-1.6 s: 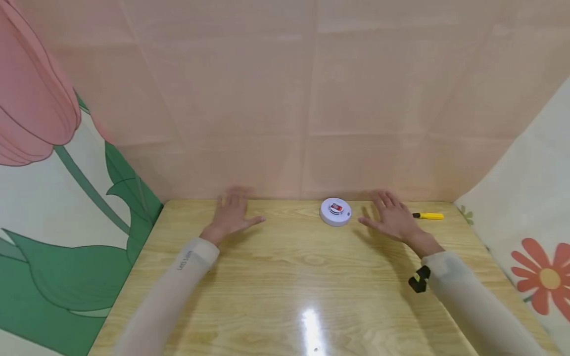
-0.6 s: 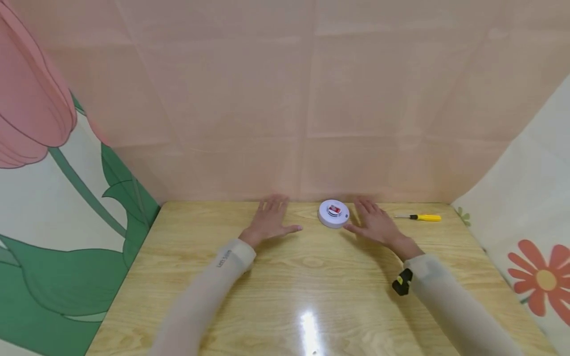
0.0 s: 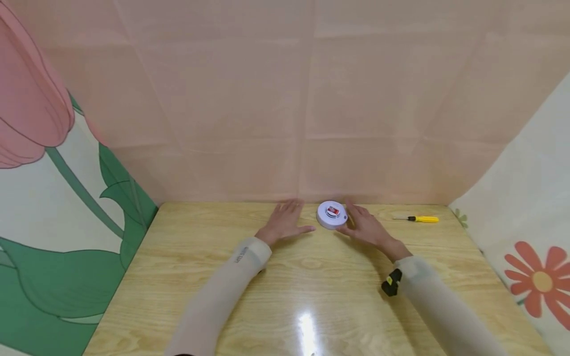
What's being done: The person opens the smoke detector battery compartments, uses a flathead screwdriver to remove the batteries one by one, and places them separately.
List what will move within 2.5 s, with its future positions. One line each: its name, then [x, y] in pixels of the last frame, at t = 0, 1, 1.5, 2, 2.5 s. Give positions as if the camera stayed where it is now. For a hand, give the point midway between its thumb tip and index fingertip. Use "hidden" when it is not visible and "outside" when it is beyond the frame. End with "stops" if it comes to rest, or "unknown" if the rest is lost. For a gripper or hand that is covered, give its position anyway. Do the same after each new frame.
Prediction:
left hand: [319, 213] [334, 213] [337, 213] [335, 214] [331, 219]
right hand: [353, 215] [349, 216] [349, 216] [347, 216] [341, 219]

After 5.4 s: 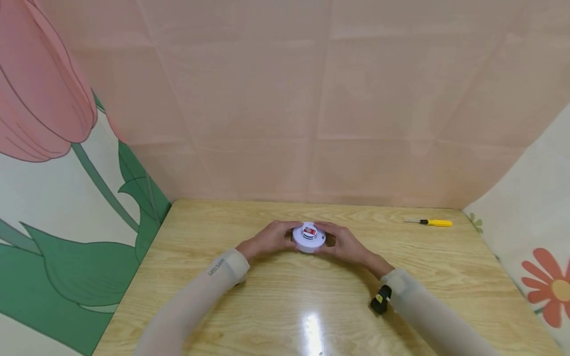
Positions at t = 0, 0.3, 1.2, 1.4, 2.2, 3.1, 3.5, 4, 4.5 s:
right hand: [324, 239] [325, 238] [329, 236] [330, 231] [335, 217] [328, 234] stops

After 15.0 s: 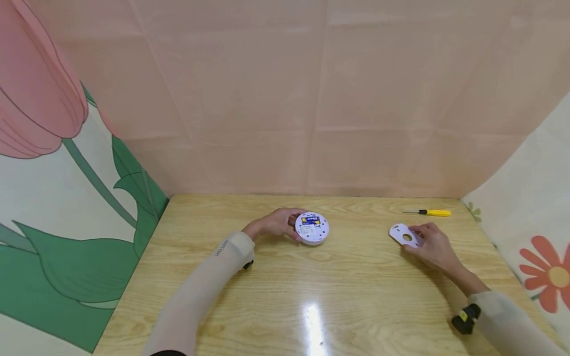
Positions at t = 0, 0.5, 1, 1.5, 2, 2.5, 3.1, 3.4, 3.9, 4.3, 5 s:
right hand: [417, 239] [417, 240] [428, 226] [435, 219] [432, 215] [430, 213] stops

